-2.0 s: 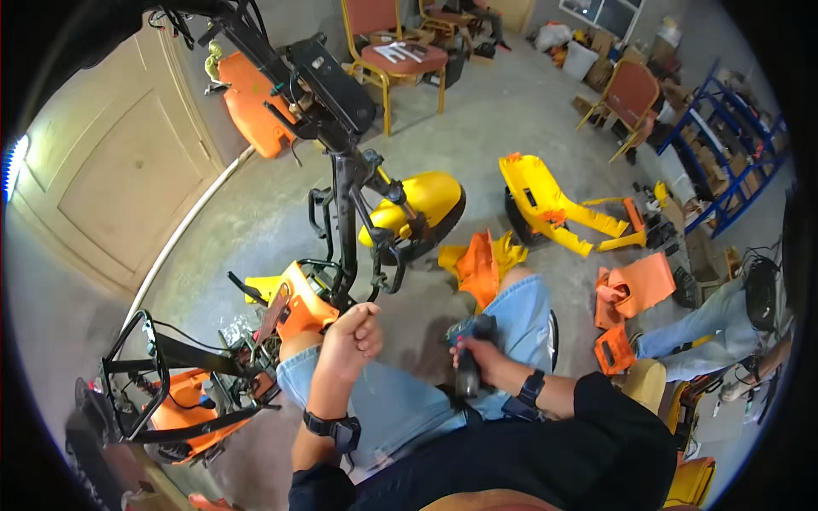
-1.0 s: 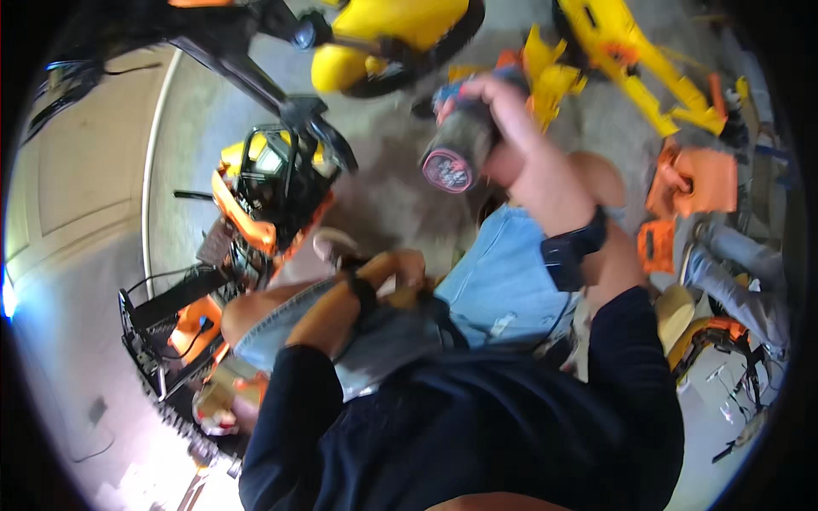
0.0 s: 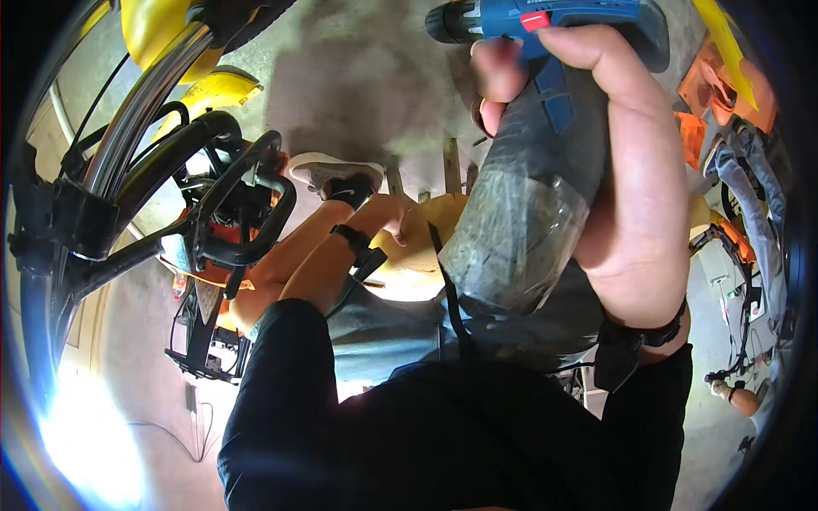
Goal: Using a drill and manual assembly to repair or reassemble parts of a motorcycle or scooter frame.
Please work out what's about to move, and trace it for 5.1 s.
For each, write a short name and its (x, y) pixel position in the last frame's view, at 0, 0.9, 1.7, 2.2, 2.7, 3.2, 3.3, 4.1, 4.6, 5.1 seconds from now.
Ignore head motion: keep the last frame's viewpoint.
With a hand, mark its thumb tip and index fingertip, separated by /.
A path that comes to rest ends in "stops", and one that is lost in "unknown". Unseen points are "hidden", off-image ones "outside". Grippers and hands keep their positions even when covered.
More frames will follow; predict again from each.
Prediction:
blue cordless drill: (543, 134) (534, 123) (399, 82) (379, 79) (407, 119) stops
wooden stool with yellow seat: (419, 245) (434, 214) hidden hidden hidden hidden hidden hidden hidden hidden
handful of small black screws: hidden hidden hidden hidden (398, 222) (290, 244) (279, 241) (302, 272) (308, 276) (313, 283)
left hand: (411, 245)/(406, 226) (476, 203)/(468, 190) (457, 209)/(451, 218) (437, 200)/(479, 207) (373, 230)/(439, 191) (256, 231)/(275, 198) (253, 228)/(266, 208) (308, 280)/(281, 223) (276, 245)/(291, 224) (280, 262)/(292, 242)
right hand: (592, 15)/(526, 12) (525, 4)/(495, 7) (403, 59)/(413, 47) (399, 74)/(409, 62) (371, 44)/(379, 33) (307, 280)/(269, 244) (309, 264)/(270, 244) (323, 277)/(298, 280) (334, 300)/(320, 298) (339, 302)/(311, 301)

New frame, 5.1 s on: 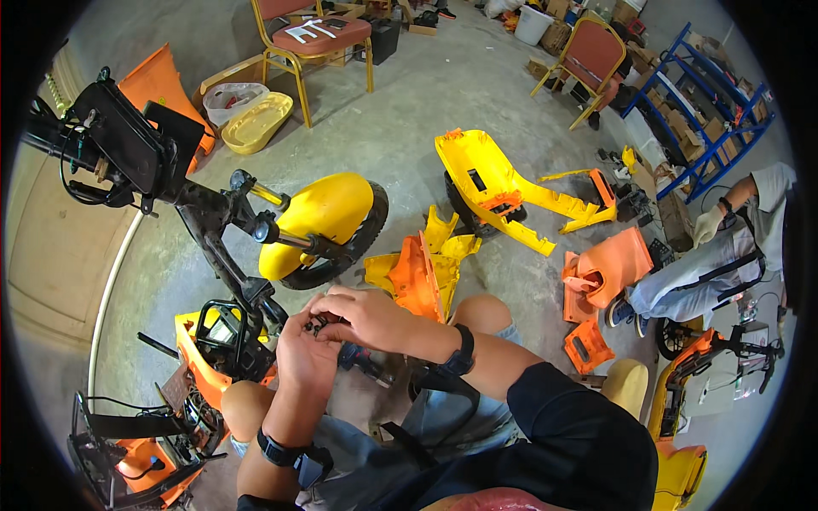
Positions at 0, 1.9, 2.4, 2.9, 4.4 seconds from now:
small black screw: hidden (321, 283) (324, 291) hidden (320, 259)
right hand: (325, 333)/(320, 311) (324, 294)/(325, 283) (329, 301)/(330, 287) (341, 273)/(337, 268) (323, 256)/(322, 256)

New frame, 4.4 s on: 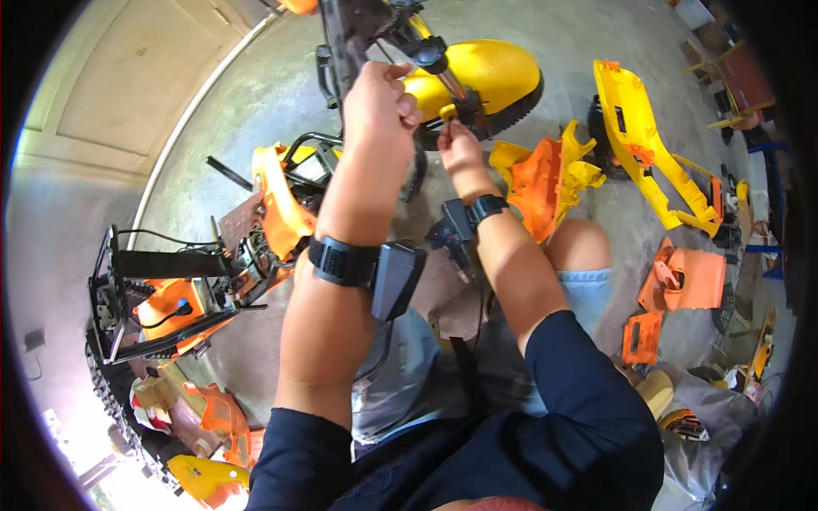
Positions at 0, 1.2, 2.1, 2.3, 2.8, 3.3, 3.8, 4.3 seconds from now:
left hand: (389, 68)/(402, 69) (393, 66)/(418, 73) (424, 49)/(447, 59) (435, 49)/(458, 59) (407, 58)/(424, 61) (395, 67)/(409, 69) (400, 69)/(412, 72) unknown
right hand: (454, 119)/(453, 119) (428, 119)/(426, 112) (440, 118)/(438, 117) (452, 116)/(450, 116) (457, 112)/(455, 113) (445, 110)/(442, 119) stops

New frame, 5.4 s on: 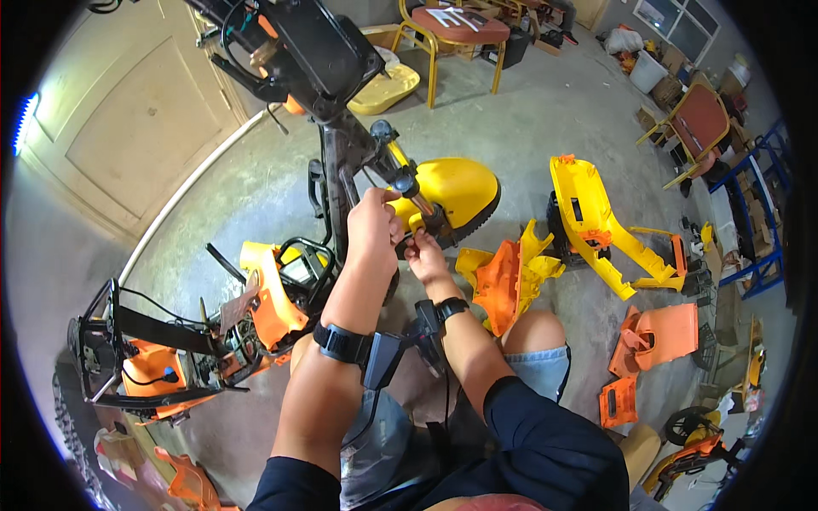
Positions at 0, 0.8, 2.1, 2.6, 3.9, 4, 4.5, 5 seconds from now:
black box-shaped display unit: (320, 49) (320, 49) (320, 49) (320, 49) (335, 178) (331, 183) (287, 38) (276, 44)
scooter front fork and wheel with yellow fender: (447, 198) (447, 198) (435, 179) (422, 173) (421, 188) (420, 190) (425, 199) (426, 208)
left hand: (386, 192)/(397, 195) (441, 202)/(449, 212) (429, 192)/(436, 198) (420, 208)/(426, 212) (366, 200)/(357, 201) (366, 210)/(353, 212) (302, 56)/(251, 105) (302, 7)/(257, 33)
right hand: (420, 228)/(419, 228) (408, 218)/(406, 217) (434, 206)/(423, 209) (435, 204)/(426, 210) (434, 207)/(427, 215) (433, 209)/(425, 217) (422, 227)/(414, 234) (406, 240)/(402, 244)

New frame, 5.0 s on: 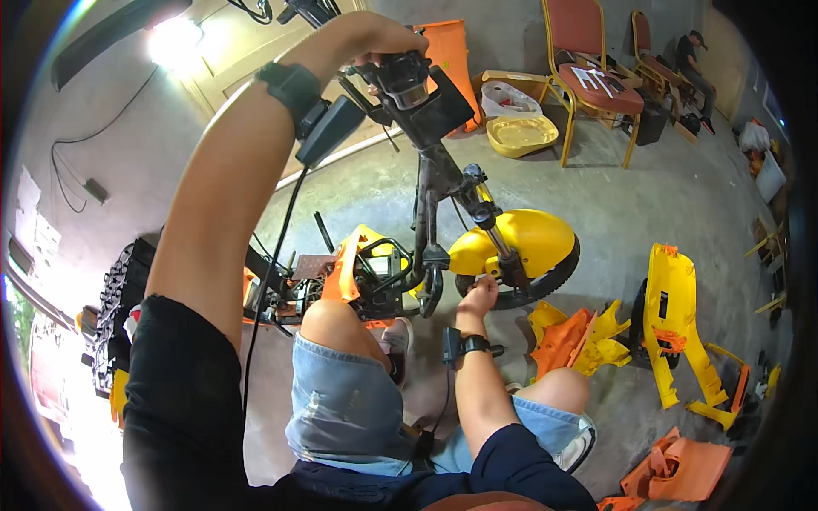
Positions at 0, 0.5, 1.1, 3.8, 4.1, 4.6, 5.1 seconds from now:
left hand: (425, 49)/(393, 61) (422, 63)/(382, 71) outside/(376, 3) (135, 206)/(147, 205) (475, 327)/(462, 329) (473, 277)/(485, 285) (488, 274)/(494, 291)
right hand: (490, 273)/(486, 275) (477, 276)/(476, 276) (479, 280)/(481, 278) (487, 274)/(485, 277) (484, 278)/(482, 280) (496, 289)/(491, 287) (493, 291)/(489, 287)

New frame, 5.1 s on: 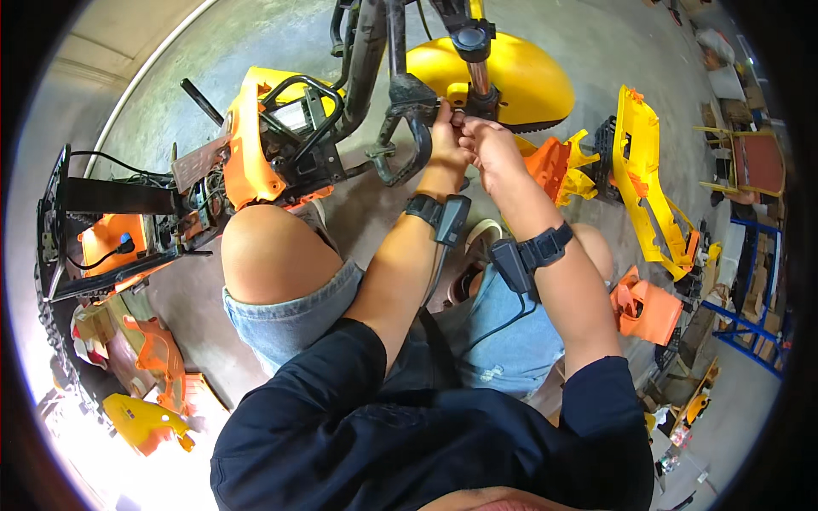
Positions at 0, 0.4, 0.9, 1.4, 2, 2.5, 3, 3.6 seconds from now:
scooter front fork and wheel with yellow fender: (496, 79) (496, 79) (496, 79) (496, 79) (496, 79) (512, 87) (511, 82) (497, 74)
left hand: (442, 95)/(454, 117) (440, 98)/(452, 102) (431, 98)/(442, 102) (439, 105)/(450, 101) (447, 130)/(446, 132) (421, 127)/(417, 130) (441, 119)/(434, 123) (442, 103)/(433, 110)
right hand: (468, 124)/(460, 117) (456, 116)/(459, 107) (450, 112)/(450, 106) (450, 112)/(448, 110) (438, 123)/(439, 118) (460, 74)/(476, 62) (448, 87)/(459, 68) (447, 93)/(454, 69)

